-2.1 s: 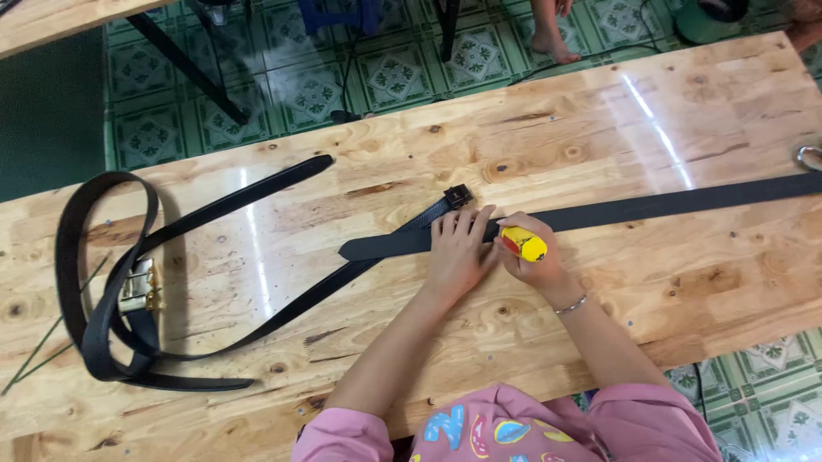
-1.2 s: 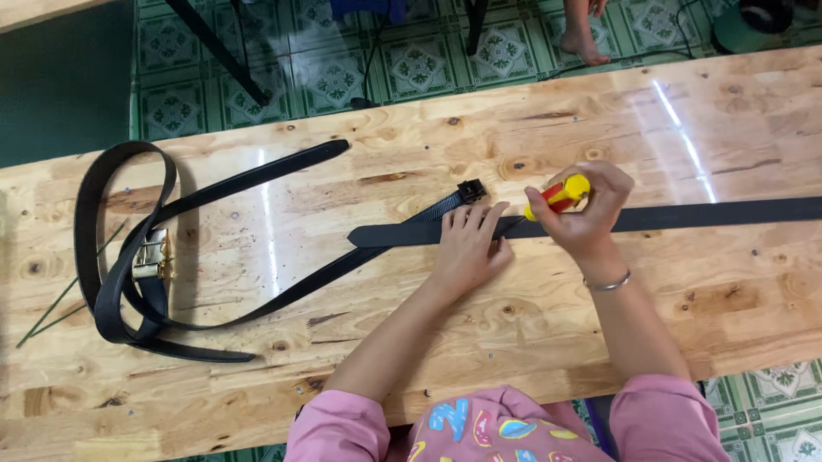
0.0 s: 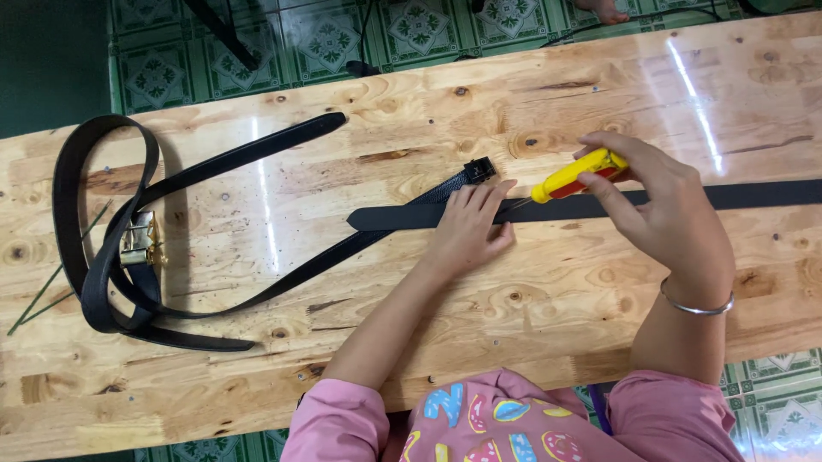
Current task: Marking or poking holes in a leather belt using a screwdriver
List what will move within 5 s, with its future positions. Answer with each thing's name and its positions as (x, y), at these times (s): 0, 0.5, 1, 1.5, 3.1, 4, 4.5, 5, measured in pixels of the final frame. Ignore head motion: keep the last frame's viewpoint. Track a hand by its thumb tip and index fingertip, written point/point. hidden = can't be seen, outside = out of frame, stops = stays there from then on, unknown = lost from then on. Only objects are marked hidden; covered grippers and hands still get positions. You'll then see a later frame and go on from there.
yellow and red screwdriver: (565, 184) (538, 202) (544, 182) (568, 199) (588, 339) (561, 198) (556, 192) (544, 180)
left hand: (507, 225)/(513, 181) (508, 228)/(516, 188) (507, 228)/(514, 191) (508, 228)/(515, 193) (497, 231)/(497, 194) (485, 224)/(489, 192) stops
right hand: (586, 179)/(588, 138) (524, 193)/(535, 170) (578, 163)/(562, 147) (531, 184)/(554, 188) (586, 413)/(611, 436) (540, 212)/(539, 193) (536, 209)/(529, 177) (513, 194)/(507, 173)

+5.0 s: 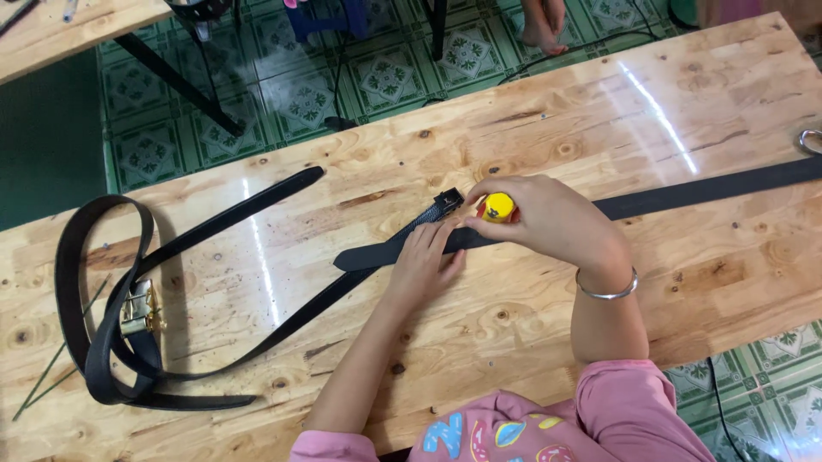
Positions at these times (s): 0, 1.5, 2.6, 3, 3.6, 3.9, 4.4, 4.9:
yellow and red screwdriver: (493, 209) (572, 195) (537, 203) (534, 199) (543, 197) (547, 197) (553, 196) (562, 189)
right hand: (467, 225)/(462, 207) (564, 210)/(558, 196) (522, 217)/(520, 206) (519, 213)/(518, 202) (529, 218)/(514, 208) (531, 218)/(517, 208) (537, 217)/(524, 206) (540, 210)/(531, 201)

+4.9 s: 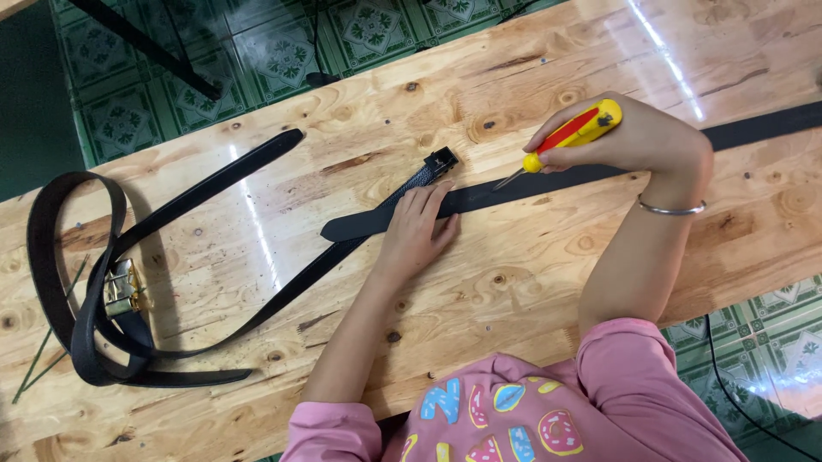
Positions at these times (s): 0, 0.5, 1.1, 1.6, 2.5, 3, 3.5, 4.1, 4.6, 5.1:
yellow and red screwdriver: (564, 140) (506, 161) (488, 160) (445, 197) (443, 200) (507, 180) (530, 163) (470, 197) (713, 138) (771, 190)
left hand: (456, 214)/(451, 184) (454, 216)/(452, 183) (454, 217)/(452, 182) (452, 220)/(442, 198) (454, 222)/(438, 203) (454, 218)/(452, 186) (455, 216)/(455, 184) (455, 218)/(451, 194) (459, 217)/(465, 196) (463, 213)/(471, 197)
right hand: (538, 165)/(529, 155) (478, 188)/(474, 180) (464, 185)/(466, 180) (430, 222)/(457, 206) (424, 222)/(443, 211) (484, 215)/(466, 197) (506, 198)/(490, 183) (452, 221)/(465, 211) (684, 104)/(718, 91) (803, 169)/(793, 168)

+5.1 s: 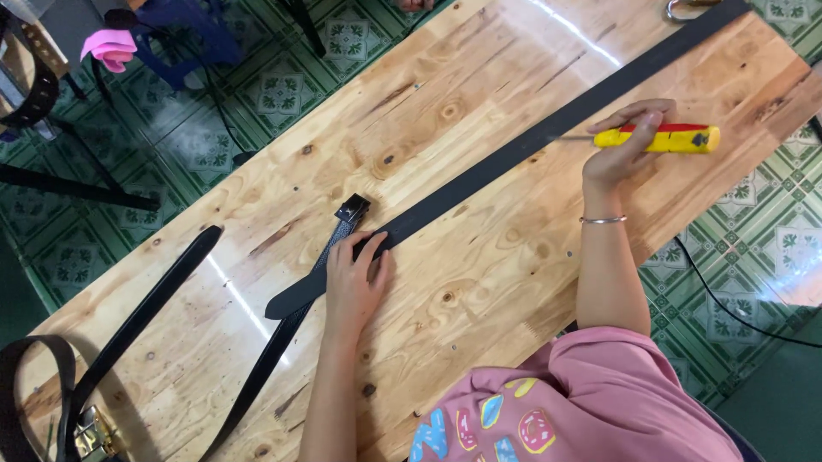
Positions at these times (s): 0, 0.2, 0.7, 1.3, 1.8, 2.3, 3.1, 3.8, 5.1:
yellow and red screwdriver: (640, 139) (627, 139) (604, 144) (600, 69) (625, 76) (636, 73) (658, 80) (629, 85) (607, 89)
left hand: (386, 251)/(387, 235) (386, 251)/(387, 235) (384, 252)/(385, 236) (384, 251)/(382, 232) (382, 251)/(382, 234) (384, 253)/(384, 235) (384, 251)/(383, 231) (383, 253)/(385, 237) (457, 333)/(476, 318)
right hand: (654, 113)/(650, 113) (639, 114)/(618, 115) (605, 120)/(593, 122) (584, 48)/(585, 60) (599, 69)/(609, 65) (612, 64)/(608, 74) (636, 66)/(644, 66) (606, 77)/(607, 74) (579, 88)/(582, 84)

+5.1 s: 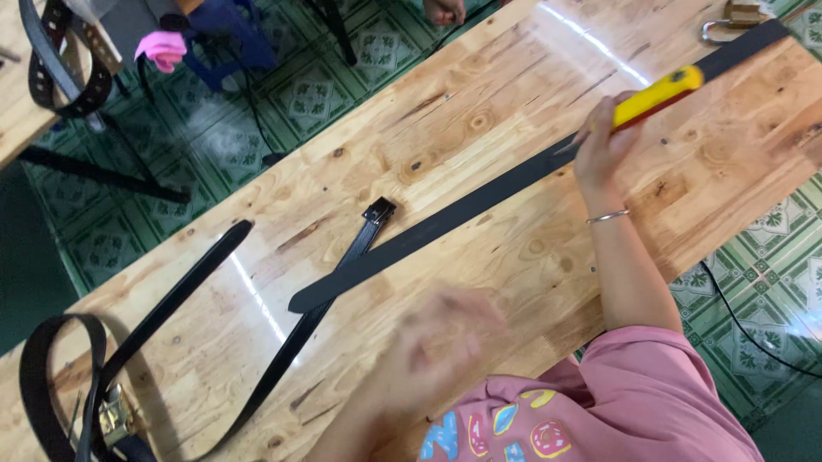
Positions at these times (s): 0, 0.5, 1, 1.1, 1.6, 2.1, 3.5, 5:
yellow and red screwdriver: (638, 107) (643, 102) (641, 115) (641, 111) (599, 116) (593, 103) (694, 60) (729, 57)
matte black belt strap without buckle: (542, 166) (542, 166) (542, 166) (542, 166) (525, 185) (516, 187) (496, 199) (496, 199)
right hand: (610, 104)/(613, 100) (613, 97)/(615, 101) (618, 104)/(624, 105) (616, 102)/(622, 103) (571, 115)/(573, 114) (582, 99)/(588, 94) (685, 47)/(703, 29) (704, 52)/(754, 42)

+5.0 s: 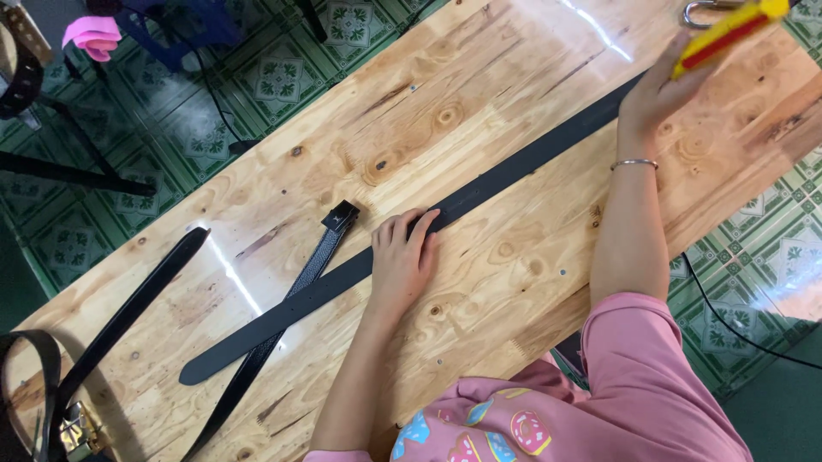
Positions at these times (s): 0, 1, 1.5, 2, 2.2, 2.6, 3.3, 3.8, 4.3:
yellow and red screwdriver: (708, 49) (692, 49) (663, 118) (618, 127) (639, 118) (671, 120) (672, 134) (681, 95) (516, 162)
left hand: (434, 234)/(436, 212) (432, 236)/(433, 214) (427, 240)/(430, 219) (426, 240)/(429, 220) (425, 241)/(428, 221) (427, 243)/(429, 224) (426, 246)/(416, 226) stops
right hand: (682, 42)/(734, 32) (666, 49)/(694, 33) (640, 97)/(636, 106) (598, 104)/(601, 116) (614, 97)/(610, 109) (637, 103)/(622, 118) (652, 111)/(645, 110) (647, 86)/(636, 92) (472, 161)/(471, 181)

